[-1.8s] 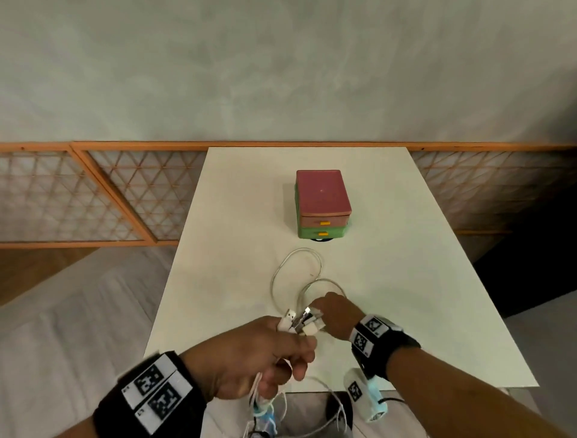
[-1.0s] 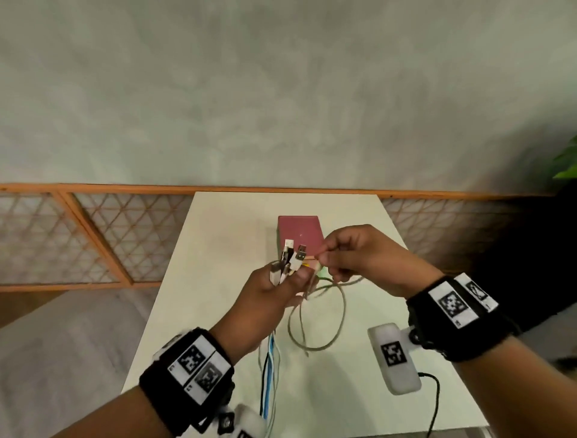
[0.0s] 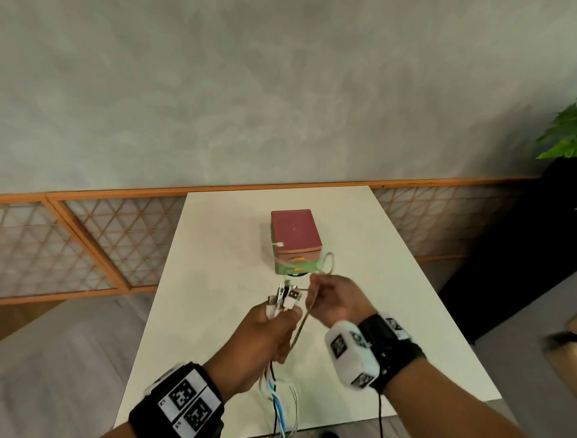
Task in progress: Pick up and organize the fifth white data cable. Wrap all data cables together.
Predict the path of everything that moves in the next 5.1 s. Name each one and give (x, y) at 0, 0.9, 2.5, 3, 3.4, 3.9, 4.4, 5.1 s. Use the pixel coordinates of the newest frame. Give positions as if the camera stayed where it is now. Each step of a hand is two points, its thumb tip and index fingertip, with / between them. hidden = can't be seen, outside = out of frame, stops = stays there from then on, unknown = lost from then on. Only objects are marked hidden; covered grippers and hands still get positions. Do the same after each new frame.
bundle of data cables: (275, 343) (238, 339) (223, 362) (240, 340) (261, 351) (300, 317) (290, 323) (272, 315)
white data cable: (311, 294) (338, 333) (312, 390) (302, 415) outside hidden hidden hidden
left hand: (298, 306)/(284, 328) (263, 301)/(252, 324) (250, 324)/(234, 334) (265, 292)/(256, 308) (297, 310)/(282, 334) (335, 277)/(329, 286) (309, 272)/(333, 295) (282, 245)/(316, 275)
right hand: (306, 284)/(303, 280) (344, 265)/(343, 279) (316, 345)/(315, 336) unknown

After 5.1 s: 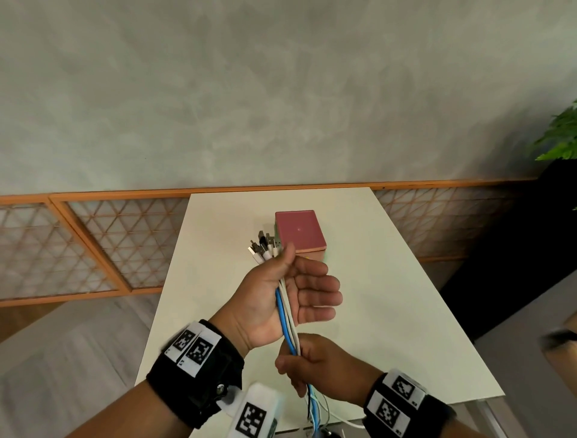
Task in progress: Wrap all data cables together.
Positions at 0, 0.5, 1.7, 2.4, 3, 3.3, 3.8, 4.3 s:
bundle of data cables: (285, 312) (313, 313) (295, 281) (300, 294) (291, 349) (284, 290) (285, 271) (277, 272)
left hand: (296, 242)/(329, 271) (310, 324)/(313, 321) (296, 246)/(303, 234) (316, 285)/(331, 283) (300, 352)/(305, 374) (294, 297)/(297, 300) (284, 246)/(291, 242) (274, 241)/(286, 243)
right hand: (275, 361)/(283, 371) (300, 321)/(310, 320) (305, 316)/(307, 285) (327, 301)/(292, 357) (311, 289)/(311, 298) (316, 271)/(313, 282) (319, 285)/(301, 287) (324, 314)/(323, 303)

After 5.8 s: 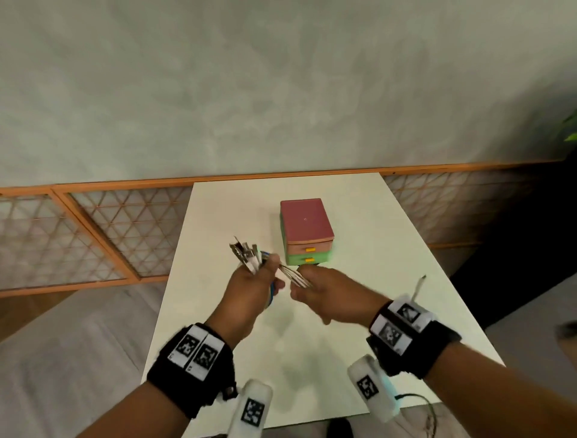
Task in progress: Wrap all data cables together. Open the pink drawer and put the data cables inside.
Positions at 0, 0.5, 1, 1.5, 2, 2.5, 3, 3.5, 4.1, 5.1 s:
bundle of data cables: (270, 269) (279, 267) (300, 323) (313, 338) (315, 322) (336, 272) (338, 279) (330, 292) (327, 285) (279, 286)
left hand: (275, 258)/(279, 268) (282, 235)/(282, 237) (314, 307)/(307, 315) (330, 331)/(325, 345) (325, 311)/(333, 320) (344, 258)/(344, 254) (336, 256)/(342, 245) (336, 257)/(342, 271) (339, 277)/(345, 273) (283, 272)/(291, 271)
right hand: (293, 292)/(299, 292) (287, 325)/(281, 323) (304, 300)/(304, 253) (316, 308)/(301, 317) (322, 295)/(310, 293) (343, 252)/(331, 233) (347, 242)/(328, 240) (324, 279)/(310, 272) (322, 284)/(318, 255) (307, 245)/(305, 254)

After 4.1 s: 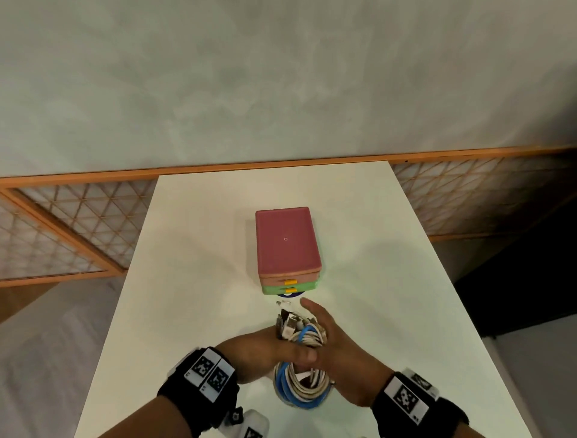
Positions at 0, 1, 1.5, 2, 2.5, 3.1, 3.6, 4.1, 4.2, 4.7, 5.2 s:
bundle of data cables: (301, 363) (235, 359) (250, 352) (278, 338) (297, 339) (299, 321) (282, 304) (284, 300) (285, 299) (287, 297) (293, 295)
pink drawer: (290, 279) (286, 279) (291, 296) (284, 299) stops
left hand: (317, 354)/(329, 338) (241, 339)/(255, 331) (257, 332)/(269, 326) (287, 317)/(297, 319) (311, 315)/(318, 310) (297, 295)/(298, 287) (270, 297)/(267, 275) (291, 351)/(292, 297) (278, 350)/(291, 300) (279, 332)/(294, 294) (294, 327)/(299, 295)
right hand: (292, 368)/(293, 308) (285, 280)/(282, 289) (294, 322)/(291, 326) (321, 328)/(318, 331) (307, 306)/(294, 291) (308, 306)/(295, 304) (290, 281)/(295, 270) (293, 271)/(296, 270) (293, 269)/(295, 274) (299, 279)/(298, 273) (311, 281)/(319, 280)

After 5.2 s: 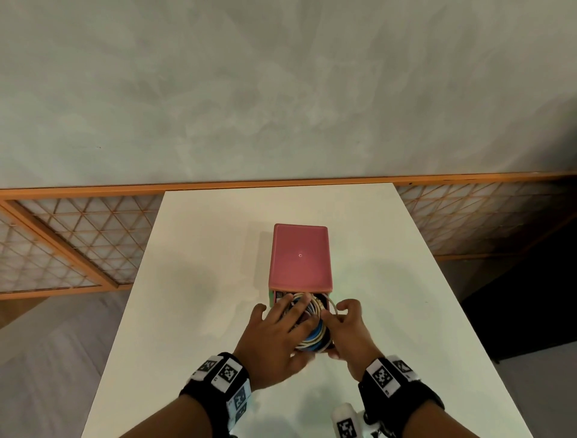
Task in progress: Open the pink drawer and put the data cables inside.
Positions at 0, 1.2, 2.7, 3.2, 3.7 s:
bundle of data cables: (307, 321) (303, 314) (295, 305) (294, 302) (306, 299)
pink drawer: (302, 322) (302, 322) (301, 317) (302, 311) (305, 300)
left hand: (308, 356)/(313, 321) (309, 364)/(320, 317) (294, 334)/(318, 314) (295, 329)/(316, 310) (301, 321)/(301, 291)
right hand: (325, 307)/(334, 306) (327, 312)/(323, 306) (303, 269)/(298, 247) stops

